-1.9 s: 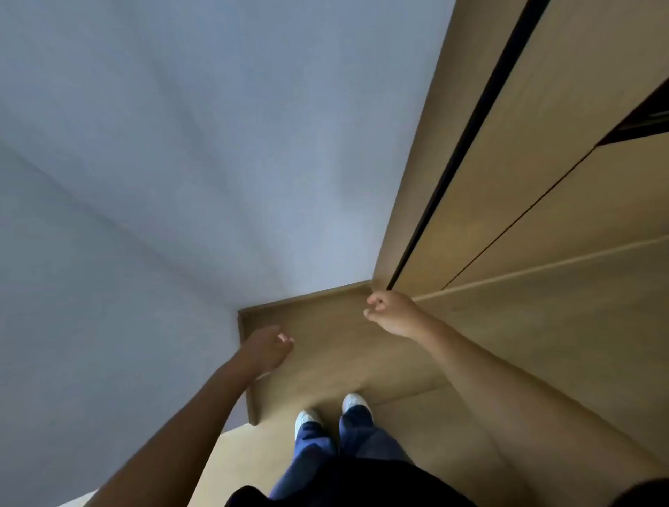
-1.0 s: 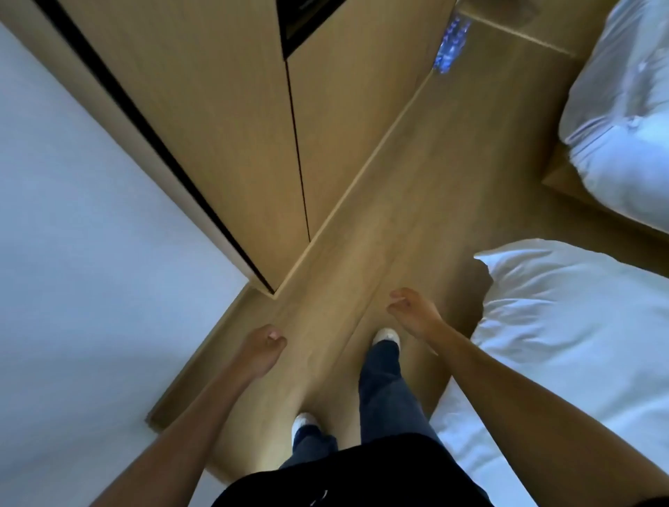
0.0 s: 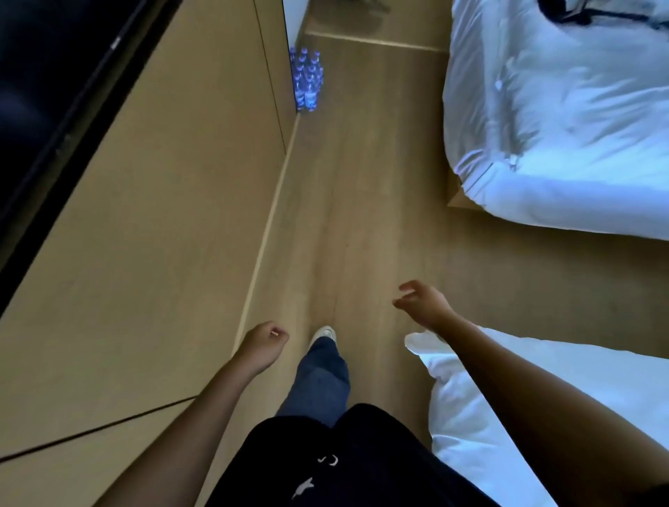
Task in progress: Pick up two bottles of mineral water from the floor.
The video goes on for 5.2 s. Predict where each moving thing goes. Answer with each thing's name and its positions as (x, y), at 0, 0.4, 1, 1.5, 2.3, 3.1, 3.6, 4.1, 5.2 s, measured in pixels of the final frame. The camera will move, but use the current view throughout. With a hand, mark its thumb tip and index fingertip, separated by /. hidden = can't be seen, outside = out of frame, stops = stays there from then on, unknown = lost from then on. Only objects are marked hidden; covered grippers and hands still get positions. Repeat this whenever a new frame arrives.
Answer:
left hand: (285, 334)/(287, 339) (297, 219)/(298, 223) (347, 70)/(349, 75) (336, 5)/(337, 11) outside outside (326, 38)/(327, 31) (321, 81)/(313, 84) (321, 91)/(310, 90)
right hand: (393, 301)/(398, 290) (397, 197)/(401, 193) (419, 47)/(421, 50) outside outside outside (336, 16)/(332, 20) (324, 67)/(318, 66) (320, 86)/(316, 76)

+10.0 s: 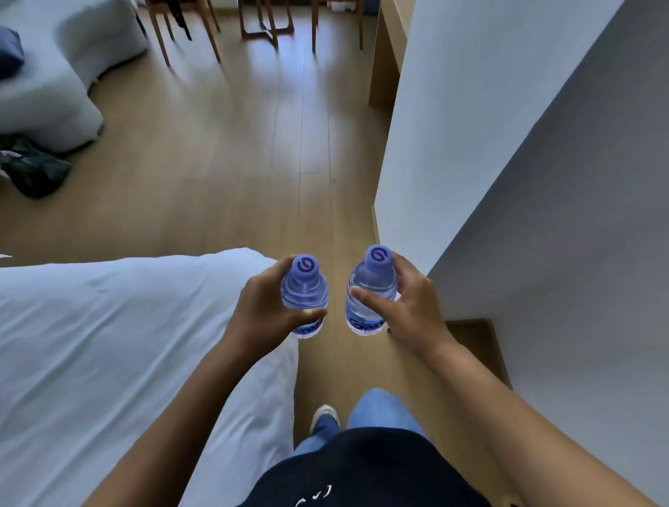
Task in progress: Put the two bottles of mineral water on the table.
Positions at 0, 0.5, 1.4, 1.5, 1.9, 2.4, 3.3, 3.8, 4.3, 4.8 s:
clear water bottle with blue cap: (304, 296) (307, 129) outside outside outside outside outside outside stops
clear water bottle with blue cap: (372, 291) (345, 120) outside outside outside outside outside outside stops
left hand: (328, 311)/(312, 264) (323, 132)/(312, 102) outside outside outside outside outside outside outside outside
right hand: (353, 287)/(368, 258) (333, 105)/(342, 98) outside outside outside outside outside outside outside outside

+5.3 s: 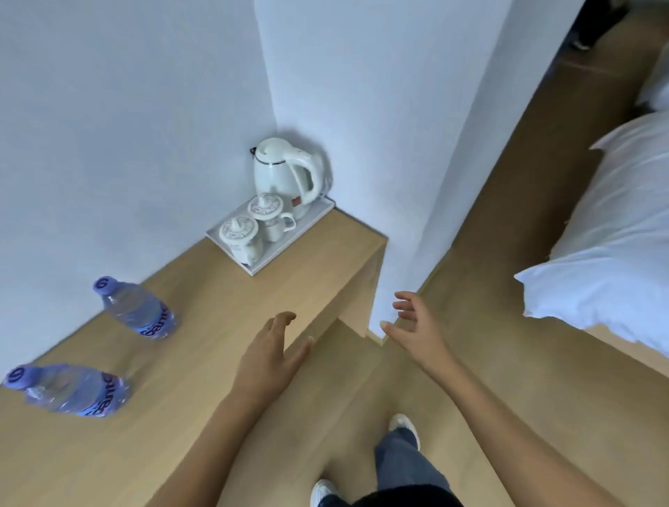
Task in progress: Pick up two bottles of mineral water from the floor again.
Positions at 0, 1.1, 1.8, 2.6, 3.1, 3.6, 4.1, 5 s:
left hand: (310, 334)/(295, 314) (608, 191)/(594, 182) (625, 91)/(613, 90) (637, 37)/(629, 37) (642, 16)/(634, 17) outside outside outside
right hand: (379, 323)/(391, 296) (664, 214)/outside (661, 109)/outside (666, 47)/outside outside outside outside outside

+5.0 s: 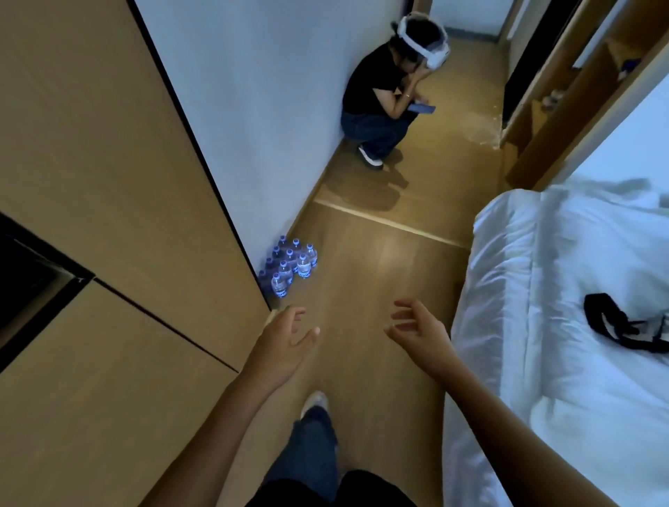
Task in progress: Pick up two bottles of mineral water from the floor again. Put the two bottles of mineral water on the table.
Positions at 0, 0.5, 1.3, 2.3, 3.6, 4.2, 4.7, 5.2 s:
clear water bottle with blue cap: (304, 266) (304, 266) (304, 266) (304, 266) (293, 222) (296, 191) (330, 313) outside
clear water bottle with blue cap: (311, 255) (311, 255) (311, 255) (311, 255) (302, 215) (292, 169) (288, 281) outside
left hand: (318, 329)/(309, 311) (296, 199)/(295, 188) (291, 168)/(281, 172) (308, 253)/(296, 254) (302, 215)/(289, 213) (304, 173)/(284, 178) (327, 282)/(311, 305) outside
right hand: (384, 324)/(392, 301) (340, 192)/(343, 178) (310, 143)/(302, 140) (314, 244)/(308, 238) (304, 218)/(296, 211) (300, 169)/(275, 161) (306, 279)/(259, 289) outside

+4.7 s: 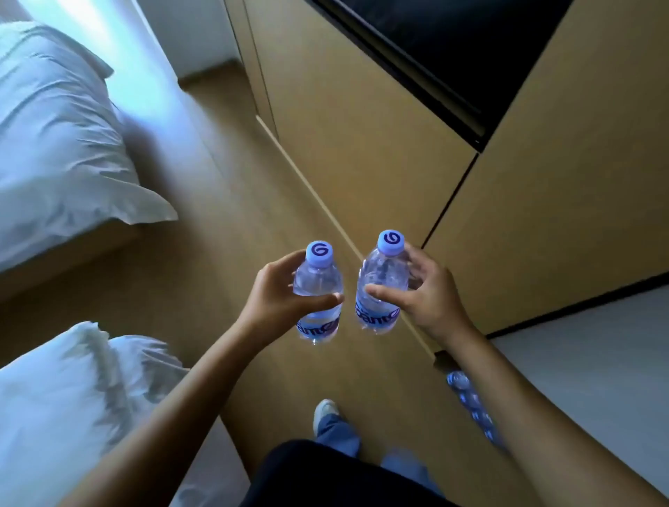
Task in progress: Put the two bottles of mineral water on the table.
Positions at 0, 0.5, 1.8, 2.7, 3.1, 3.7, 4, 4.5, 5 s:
clear water bottle with blue cap: (318, 292) (193, 173) outside outside outside outside outside outside outside
clear water bottle with blue cap: (382, 282) (254, 155) outside outside outside outside outside outside outside
left hand: (341, 297)/(330, 269) (211, 165)/(195, 145) outside outside outside outside outside outside outside
right hand: (367, 292)/(385, 247) (246, 166)/(252, 134) outside outside outside outside outside outside outside

